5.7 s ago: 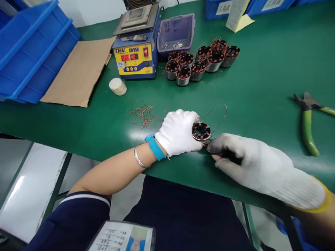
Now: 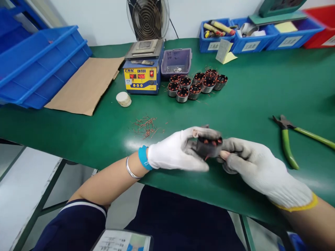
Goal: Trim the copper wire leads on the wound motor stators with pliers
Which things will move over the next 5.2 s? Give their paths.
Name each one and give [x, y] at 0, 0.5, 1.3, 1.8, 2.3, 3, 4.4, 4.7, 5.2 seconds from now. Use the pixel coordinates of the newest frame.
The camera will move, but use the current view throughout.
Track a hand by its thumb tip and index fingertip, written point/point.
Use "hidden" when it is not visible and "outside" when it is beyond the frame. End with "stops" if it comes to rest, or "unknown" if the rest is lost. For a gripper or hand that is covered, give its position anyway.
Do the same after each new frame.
copper-wound motor stator with long leads: [209, 146] [208, 154] [207, 150] [203, 153] [200, 151] [202, 154] [207, 147] [206, 143] [198, 144]
left hand: [214, 176]/[221, 150] [217, 144]/[213, 154] [212, 128]/[204, 137] [210, 160]/[204, 146] [211, 163]/[204, 139] [218, 165]/[199, 143] [182, 141]/[192, 125] [187, 149]/[205, 142] [200, 152]/[204, 129]
right hand: [214, 154]/[219, 158] [217, 152]/[222, 159] [221, 153]/[221, 159] [216, 154]/[213, 154] [215, 150]/[207, 146] [225, 155]/[225, 158] [210, 161]/[217, 152] [199, 168]/[210, 157] [204, 149]/[204, 144]

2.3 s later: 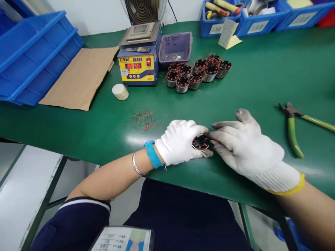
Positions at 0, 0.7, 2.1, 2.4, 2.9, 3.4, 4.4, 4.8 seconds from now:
copper-wound motor stator with long leads: [201, 143] [203, 146] [208, 138] [207, 134] [199, 136] [197, 137] [203, 142] [198, 138]
left hand: [212, 154]/[205, 131] [219, 156]/[200, 134] [182, 133]/[192, 116] [187, 141]/[205, 133] [200, 144]/[205, 120] [207, 142]/[195, 127] [204, 144]/[203, 140] [207, 138]/[204, 139]
right hand: [216, 141]/[207, 137] [226, 145]/[226, 149] [211, 152]/[218, 143] [199, 160]/[211, 148] [205, 140]/[204, 135] [212, 140]/[211, 139] [210, 140]/[212, 141] [206, 154]/[205, 155]

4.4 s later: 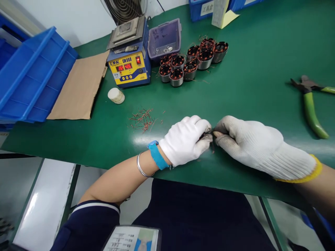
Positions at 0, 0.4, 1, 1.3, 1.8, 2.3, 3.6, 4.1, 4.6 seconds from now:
copper-wound motor stator with long leads: [206, 135] [200, 132] [197, 137] [205, 138] [214, 128] [217, 135] [205, 138] [201, 133] [189, 127]
left hand: [207, 137]/[206, 133] [209, 130]/[207, 132] [198, 146]/[199, 129] [209, 143]/[205, 124] [227, 156]/[225, 124] [226, 124]/[216, 142] [214, 146]/[203, 129] [213, 140]/[197, 123] [193, 113]/[180, 109]
right hand: [214, 132]/[216, 133] [210, 147]/[210, 149] [205, 141]/[204, 134] [210, 131]/[217, 140] [225, 123]/[232, 136] [232, 125]/[231, 137] [218, 134]/[222, 139] unknown

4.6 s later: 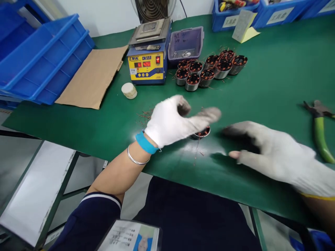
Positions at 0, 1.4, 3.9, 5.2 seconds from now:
copper-wound motor stator with long leads: [201, 132] [206, 135] [197, 125] [199, 123]
green-handled cutting pliers: [323, 120] [323, 120] [304, 125] [240, 138]
left hand: [209, 119]/[196, 112] [215, 142]/[205, 136] [212, 128]/[201, 126] [209, 128]/[202, 125]
right hand: [228, 144]/[228, 131] [217, 115]/[221, 120] [299, 126]/[310, 113] [238, 146]/[221, 129]

